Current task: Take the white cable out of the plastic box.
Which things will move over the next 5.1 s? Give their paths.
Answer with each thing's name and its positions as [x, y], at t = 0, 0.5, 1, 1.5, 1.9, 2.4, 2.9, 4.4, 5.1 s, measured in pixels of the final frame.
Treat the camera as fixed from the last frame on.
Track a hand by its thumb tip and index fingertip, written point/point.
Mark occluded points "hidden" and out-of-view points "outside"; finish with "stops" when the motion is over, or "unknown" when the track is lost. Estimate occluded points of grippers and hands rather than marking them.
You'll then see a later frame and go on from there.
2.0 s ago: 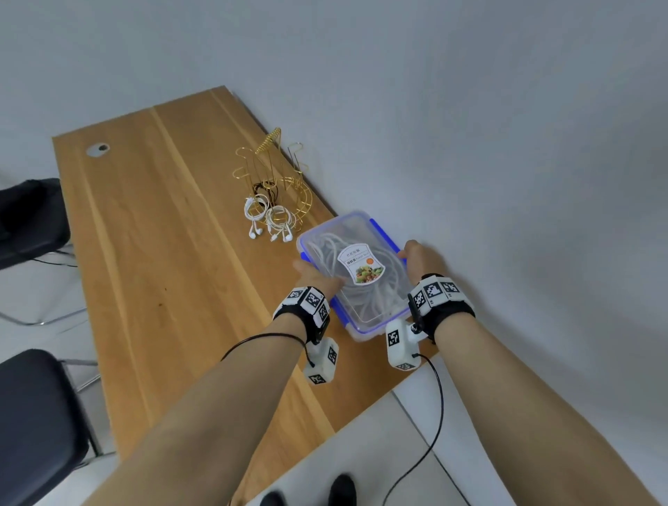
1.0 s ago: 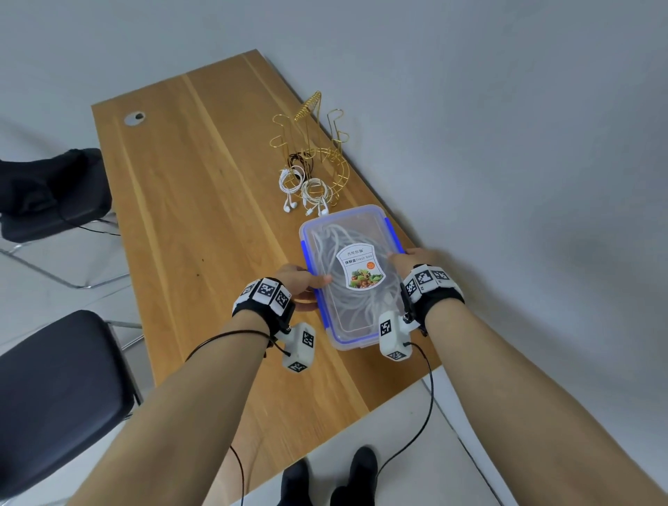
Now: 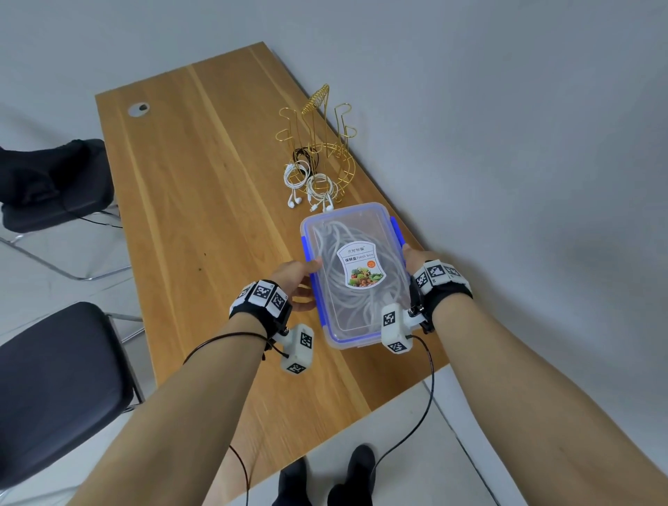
clear blue-rimmed lid with label: [356, 273] [354, 274] [357, 277] [354, 276] [354, 275] [305, 272] [221, 319] [239, 311] [239, 311]
white power strip cable: [355, 276] [355, 276] [355, 276] [355, 276] [355, 276] [355, 276] [355, 276] [368, 272] [369, 272]
left hand: [325, 264]/[318, 273] [306, 270]/[310, 271] [300, 276]/[297, 274] [305, 262]/[308, 260] [312, 260]/[310, 255] [256, 253]/[250, 249] [172, 307]/[165, 304] [380, 248]/[373, 256] [386, 246]/[373, 262]
right hand: [408, 244]/[407, 266] [401, 257]/[405, 259] [424, 253]/[421, 259] [407, 249]/[411, 254] [405, 259]/[414, 264] [347, 247]/[359, 247] [260, 290]/[260, 294] [415, 278]/[400, 278] [415, 274]/[403, 276]

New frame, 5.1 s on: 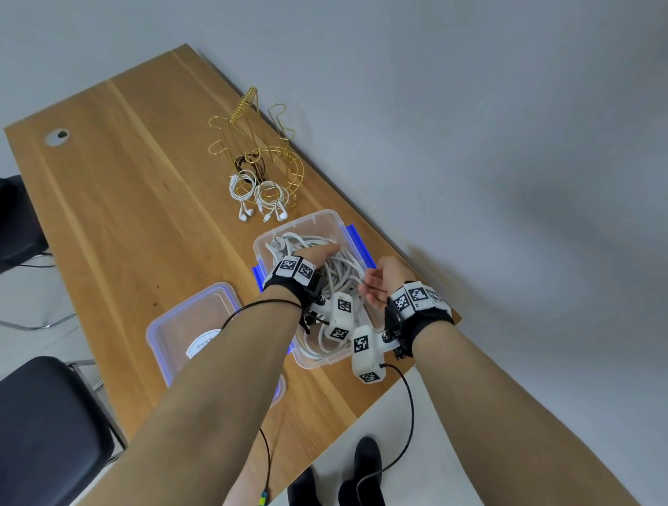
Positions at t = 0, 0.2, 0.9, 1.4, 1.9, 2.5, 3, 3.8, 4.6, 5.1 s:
white power strip cable: [332, 278] [334, 277] [318, 259] [305, 257] [301, 254] [296, 254] [300, 260] hidden outside outside
left hand: [346, 247]/[336, 265] [347, 250]/[340, 266] [330, 239]/[328, 254] [305, 210]/[331, 236] [304, 206]/[324, 230] [294, 200]/[295, 233] [290, 180]/[311, 215] [666, 217]/outside outside [488, 393]/[490, 414]
right hand: [378, 272]/[365, 277] [380, 276]/[374, 278] [337, 232]/[329, 255] [296, 271]/[298, 258] [301, 270]/[315, 269] [293, 236]/[310, 239] [316, 221]/[339, 227] outside outside [578, 493]/[577, 486]

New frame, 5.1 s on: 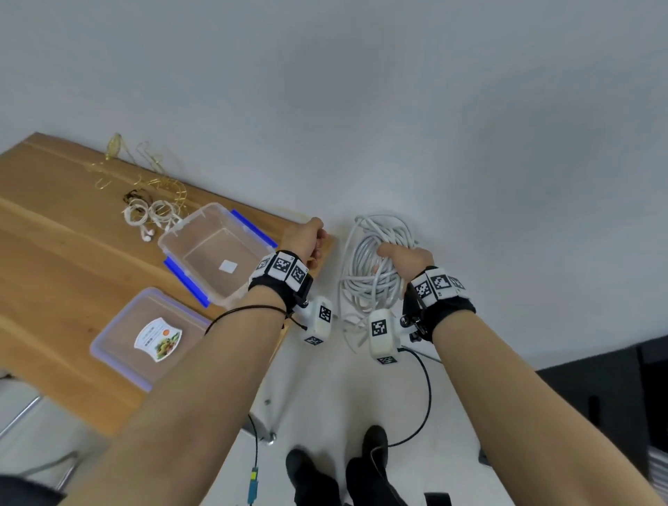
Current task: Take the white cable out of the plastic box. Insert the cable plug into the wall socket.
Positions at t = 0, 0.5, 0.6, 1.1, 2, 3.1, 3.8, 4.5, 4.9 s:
white power strip cable: [374, 267] [305, 288] [303, 289] [316, 291] [444, 294] [465, 331] [472, 326] [465, 348] [458, 357]
left hand: [322, 230]/[325, 238] [211, 285]/[217, 289] [206, 289]/[213, 295] [249, 289]/[253, 292] [435, 278]/[432, 286] [455, 313]/[449, 319] [463, 308]/[467, 316] [458, 332]/[464, 340] [452, 337]/[455, 347]
right hand: [374, 252]/[389, 263] [303, 273]/[324, 279] [300, 276]/[323, 280] [313, 279]/[335, 286] [442, 283]/[445, 299] [488, 346]/[489, 350] [491, 329]/[487, 338] [481, 350]/[480, 353] [475, 359]/[473, 362]

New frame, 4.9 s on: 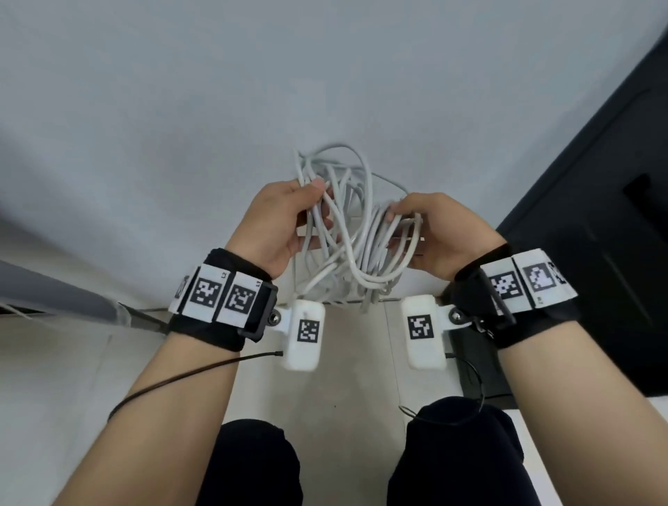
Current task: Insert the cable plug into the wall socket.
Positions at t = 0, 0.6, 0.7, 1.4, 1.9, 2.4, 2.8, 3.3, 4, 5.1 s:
white power strip cable: [355, 227] [348, 277] [340, 297] [293, 362] [309, 390] [308, 383] [322, 379] [322, 377] [338, 403] [326, 389]
left hand: [321, 184]/[334, 202] [271, 232]/[274, 249] [234, 227]/[240, 247] [68, 218]/[85, 229] [35, 263]/[47, 284] [45, 278]/[40, 296] [110, 271]/[124, 283] [118, 264]/[130, 273] [197, 263]/[216, 268] [310, 296]/[320, 288]
right hand: [390, 216]/[389, 223] [459, 226]/[449, 232] [464, 240]/[456, 242] [487, 228]/[467, 237] [477, 275]/[464, 284] [468, 295]/[459, 297] [460, 278]/[452, 279] [459, 272]/[452, 273] [416, 247]/[409, 256] [313, 290]/[303, 304]

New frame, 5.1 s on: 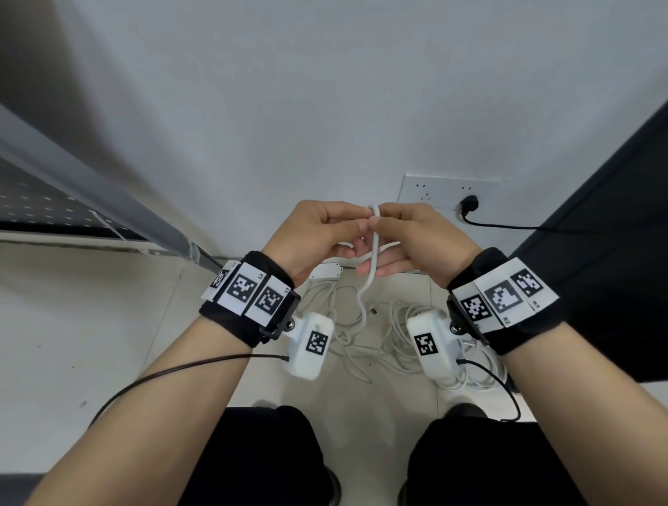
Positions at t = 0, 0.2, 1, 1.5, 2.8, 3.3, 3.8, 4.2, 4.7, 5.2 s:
white power strip cable: [371, 313] [373, 315] [395, 315] [404, 332] [418, 318] [414, 337] [413, 321] [394, 315] [388, 316] [388, 319]
left hand: [365, 227]/[374, 220] [358, 227]/[367, 218] [391, 251]/[393, 233] [410, 322]/[432, 300] [445, 264]/[446, 250] [409, 176]/[419, 173] [401, 148]/[410, 148] [380, 125]/[389, 130] [381, 135]/[387, 140] [384, 137]/[391, 141]
right hand: [368, 220]/[357, 234] [380, 217]/[365, 221] [431, 220]/[408, 231] [404, 235]/[397, 238] [432, 221]/[429, 221] [463, 231]/[460, 236] [440, 213]/[438, 225] [417, 206]/[413, 208] [417, 211]/[413, 213] [424, 202]/[415, 208]

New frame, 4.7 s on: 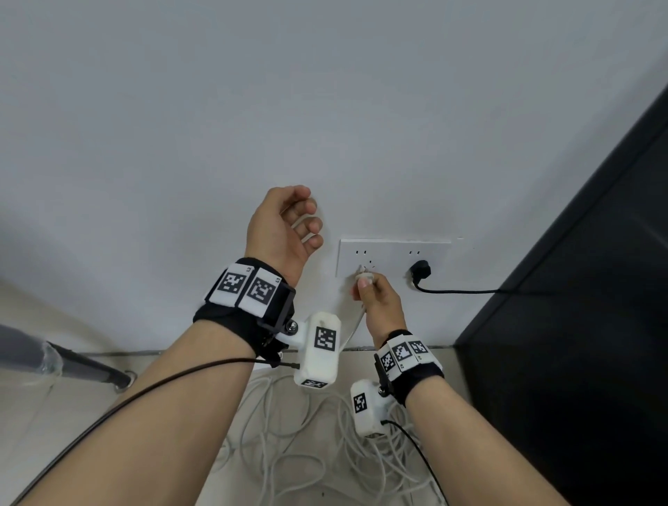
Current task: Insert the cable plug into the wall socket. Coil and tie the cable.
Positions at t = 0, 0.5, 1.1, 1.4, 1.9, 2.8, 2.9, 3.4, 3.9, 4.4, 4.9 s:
white power strip cable: [334, 438] [335, 442] [333, 447] [321, 452] [324, 480] [284, 464] [283, 459] [292, 467] [290, 470] [281, 470] [280, 466]
left hand: [301, 192]/[308, 197] [305, 194]/[313, 199] [295, 207]/[305, 212] [287, 211]/[294, 214] [285, 265]/[297, 274] [253, 320]/[259, 323] [251, 323]/[257, 324] [245, 365]/[250, 348] [239, 377]/[241, 358] [225, 374]/[223, 360] [238, 390]/[230, 377]
right hand: [361, 282]/[356, 285] [368, 271]/[358, 278] [363, 264]/[359, 285] [335, 333]/[332, 337] [351, 332]/[347, 311] [304, 332]/[288, 332] [308, 330]/[291, 329] [287, 353]/[290, 354] [277, 362]/[277, 364] [275, 364]/[271, 365] [271, 364]/[264, 367]

